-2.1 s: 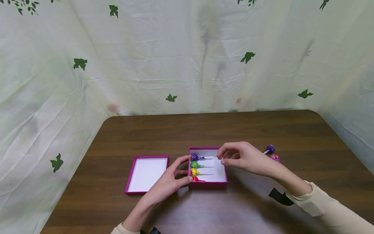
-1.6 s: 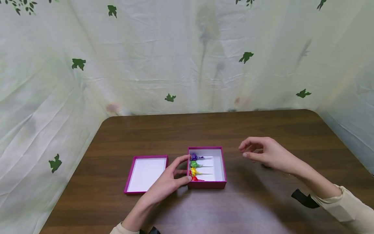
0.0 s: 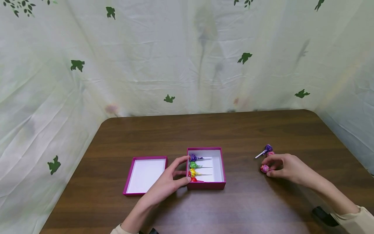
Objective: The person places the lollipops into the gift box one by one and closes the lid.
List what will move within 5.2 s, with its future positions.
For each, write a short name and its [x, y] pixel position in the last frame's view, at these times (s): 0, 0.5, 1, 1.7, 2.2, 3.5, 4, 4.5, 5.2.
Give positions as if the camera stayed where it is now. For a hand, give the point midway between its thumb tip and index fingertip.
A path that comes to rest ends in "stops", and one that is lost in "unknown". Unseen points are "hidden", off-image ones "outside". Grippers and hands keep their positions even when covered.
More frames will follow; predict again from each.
pink lollipop: [266, 169] [261, 166] [254, 161] [239, 157] [222, 159] [201, 158] [199, 159] stops
right hand: [259, 170] [253, 168] [246, 163] [231, 159] [215, 161] [194, 160] stops

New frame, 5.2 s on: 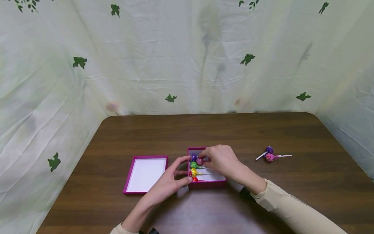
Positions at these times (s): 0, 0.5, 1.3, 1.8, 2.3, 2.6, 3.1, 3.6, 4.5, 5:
pink lollipop: [272, 157] [272, 157] hidden hidden [273, 158] [274, 158] [272, 157] [265, 159] [234, 155] [210, 159]
right hand: [196, 161] [197, 159] [229, 154] [256, 153] [269, 157] [268, 158] [264, 159] [257, 160] [227, 158] [204, 162]

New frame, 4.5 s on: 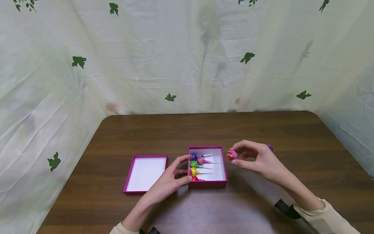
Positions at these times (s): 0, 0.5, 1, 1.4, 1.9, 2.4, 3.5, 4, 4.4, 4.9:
pink lollipop: [233, 155] [210, 158] [206, 164] [204, 166] [203, 167] stops
right hand: [226, 157] [203, 161] [200, 166] [198, 168] [197, 169] [197, 169] [197, 169] [206, 157] [231, 150] [259, 144]

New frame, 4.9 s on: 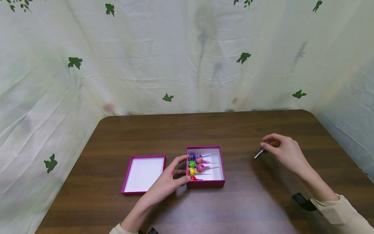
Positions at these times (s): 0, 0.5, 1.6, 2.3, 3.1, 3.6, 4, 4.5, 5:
purple lollipop: [261, 152] [264, 148] [259, 150] [246, 150] [222, 153] [204, 164] [204, 172] [202, 175] [202, 175]
right hand: [256, 143] [258, 146] [253, 151] [241, 152] [218, 154] [201, 164] [199, 172] stops

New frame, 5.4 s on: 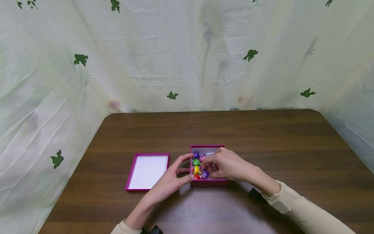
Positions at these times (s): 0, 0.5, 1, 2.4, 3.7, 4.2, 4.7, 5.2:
magenta gift box lid: [148, 172] [148, 172] [148, 172] [148, 172] [147, 174] [144, 180] [140, 176] [148, 174]
left hand: [189, 165] [189, 165] [189, 165] [168, 160] [128, 172] [122, 176] [116, 172] [123, 171]
right hand: [201, 173] [202, 175] [203, 176] [195, 167] [158, 178] [156, 183] [156, 182] [166, 176]

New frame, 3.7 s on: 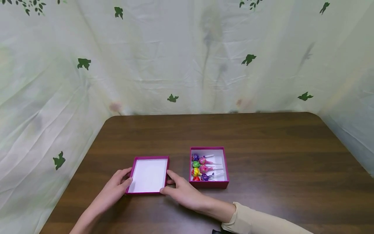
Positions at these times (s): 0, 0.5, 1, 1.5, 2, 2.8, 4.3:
magenta gift box lid: [148, 175] [145, 181] [141, 177] [149, 174] [171, 172] [201, 156] [208, 160]
left hand: [128, 174] [122, 177] [117, 173] [123, 171] [144, 168] [175, 158] [185, 156]
right hand: [158, 179] [156, 184] [156, 182] [167, 177] [187, 171] [217, 155] [221, 155]

